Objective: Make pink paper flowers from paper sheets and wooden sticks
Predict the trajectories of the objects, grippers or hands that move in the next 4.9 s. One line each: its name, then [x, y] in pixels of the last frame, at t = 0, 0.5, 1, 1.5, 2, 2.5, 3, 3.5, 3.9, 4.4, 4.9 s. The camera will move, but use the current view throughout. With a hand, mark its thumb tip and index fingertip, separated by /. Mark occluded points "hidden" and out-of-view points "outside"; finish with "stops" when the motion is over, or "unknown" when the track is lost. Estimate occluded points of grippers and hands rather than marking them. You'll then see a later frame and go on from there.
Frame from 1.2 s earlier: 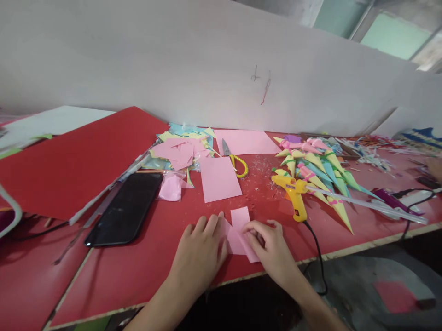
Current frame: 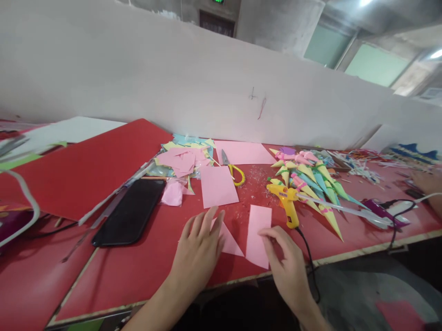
pink paper square folded into a triangle: [227, 242] [208, 236] [209, 234] [210, 235] [217, 253] [219, 264] [217, 248] [216, 247] [215, 246] [214, 246] [209, 246]
narrow pink paper strip: [258, 235] [187, 183] [182, 161] [184, 164] stops
left hand: [220, 235]/[226, 216] [184, 182]/[172, 193] [178, 167]/[171, 153] [196, 252]/[209, 218] [194, 279]/[218, 248] [202, 274]/[215, 262] [202, 272]/[214, 263] [200, 250]/[189, 266] [198, 246]/[189, 265] [187, 255]/[208, 248] [179, 264]/[205, 244]
right hand: [267, 238]/[257, 237] [216, 241]/[226, 205] [221, 243]/[221, 214] [228, 238]/[220, 213] [236, 248]/[232, 248] [235, 260]/[227, 259] [233, 259]/[232, 265] [233, 243]/[241, 254] [231, 235]/[241, 251] [231, 235]/[239, 249] [224, 245]/[212, 245]

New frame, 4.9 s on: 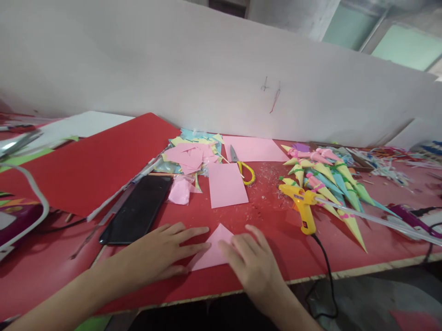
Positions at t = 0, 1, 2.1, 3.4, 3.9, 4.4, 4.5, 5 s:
pink paper square folded into a triangle: [216, 249] [224, 247] [209, 248] [216, 241] [214, 199] [216, 196] [218, 199] [214, 191]
left hand: [185, 264]/[212, 246] [169, 260]/[212, 262] [159, 307]/[180, 279] [190, 224]/[206, 231] [207, 191]/[203, 193] [216, 196]/[220, 185] [216, 193]/[219, 185] [207, 189]/[206, 188]
right hand: [232, 250]/[220, 249] [272, 268]/[259, 258] [238, 278]/[232, 254] [231, 237]/[218, 237] [233, 212]/[226, 206] [236, 196]/[238, 206] [234, 199]/[236, 209] [229, 206]/[227, 198]

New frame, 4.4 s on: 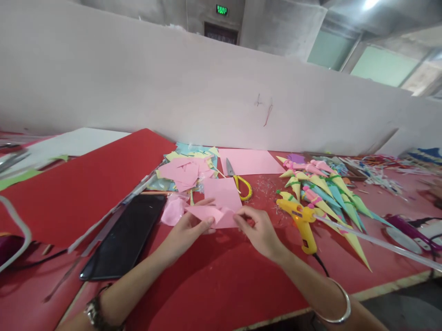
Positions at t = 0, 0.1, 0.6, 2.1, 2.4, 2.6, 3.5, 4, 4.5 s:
pink paper square folded into a triangle: [214, 217] [216, 220] [212, 211] [222, 223] [224, 226] [220, 223] [218, 224] [219, 227] [223, 224]
left hand: [214, 218]/[217, 204] [213, 215]/[217, 203] [204, 210]/[204, 208] [224, 237]/[226, 233] [224, 232]/[230, 231] [223, 229]/[224, 230] [223, 230]/[224, 232] [223, 232]/[223, 234] [223, 231]/[214, 241]
right hand: [235, 217]/[237, 227] [233, 220]/[235, 230] [227, 228]/[225, 219] [221, 236]/[218, 230] [223, 239]/[220, 239] [228, 227]/[226, 226] [227, 225]/[223, 223] [228, 223]/[223, 228] [229, 226]/[230, 230]

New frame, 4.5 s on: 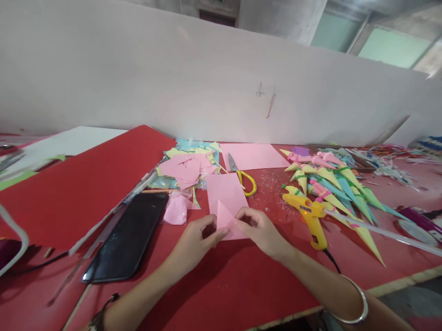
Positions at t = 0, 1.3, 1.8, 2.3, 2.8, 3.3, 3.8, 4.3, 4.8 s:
pink paper square folded into a triangle: [227, 222] [231, 229] [230, 231] [229, 227] [221, 222] [222, 221] [229, 231] stops
left hand: [227, 229]/[218, 240] [226, 229]/[217, 243] [228, 231]/[219, 249] [226, 228]/[217, 246] [216, 217]/[210, 236] [216, 219]/[209, 239] [224, 228]/[217, 253] [229, 231]/[218, 257] [228, 230]/[219, 252]
right hand: [233, 223]/[234, 228] [227, 229]/[226, 236] [228, 225]/[232, 244] [230, 224]/[237, 239] [230, 249]/[222, 214] [232, 238]/[223, 223] [230, 229]/[235, 231] [228, 229]/[238, 234] [231, 226]/[243, 238]

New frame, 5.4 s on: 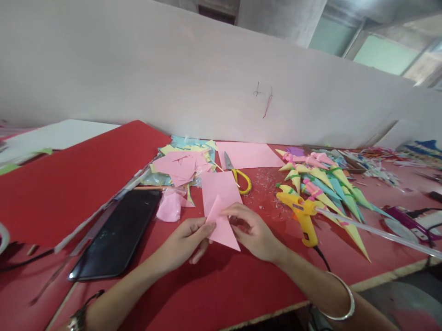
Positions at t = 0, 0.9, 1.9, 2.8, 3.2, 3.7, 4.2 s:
pink paper square folded into a triangle: [220, 225] [223, 220] [220, 227] [215, 228] [213, 230] [214, 236] [214, 237]
left hand: [217, 223]/[208, 243] [225, 234]/[224, 252] [223, 229]/[213, 246] [217, 231]/[210, 239] [217, 235]/[210, 250] [218, 227]/[203, 248] [216, 226]/[208, 241]
right hand: [228, 227]/[216, 219] [225, 226]/[231, 221] [219, 236]/[232, 246] [219, 233]/[223, 252] [220, 231]/[226, 246] [218, 236]/[225, 249] [218, 232]/[224, 249]

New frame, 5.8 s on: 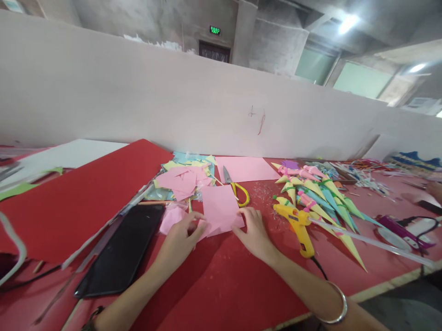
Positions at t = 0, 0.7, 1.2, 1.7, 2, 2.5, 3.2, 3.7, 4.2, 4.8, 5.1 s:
pink paper square folded into a triangle: [208, 229] [206, 216] [221, 226] stops
rectangular pink paper sheet: [222, 208] [241, 235] [247, 277] [247, 276] [243, 273] [240, 271] [241, 267] stops
left hand: [206, 223]/[205, 228] [198, 218]/[203, 212] [222, 256]/[228, 240] [230, 301]/[235, 249] [235, 294]/[235, 246] [236, 294]/[236, 244] [234, 292]/[233, 241] [236, 294]/[233, 242] [237, 297]/[235, 246] [234, 305]/[231, 251] [233, 304]/[233, 252]
right hand: [235, 225]/[235, 217] [272, 248]/[252, 239] [280, 298]/[266, 293] [271, 281]/[270, 287] [247, 262]/[249, 265] [240, 253]/[243, 258] [239, 250]/[245, 254] stops

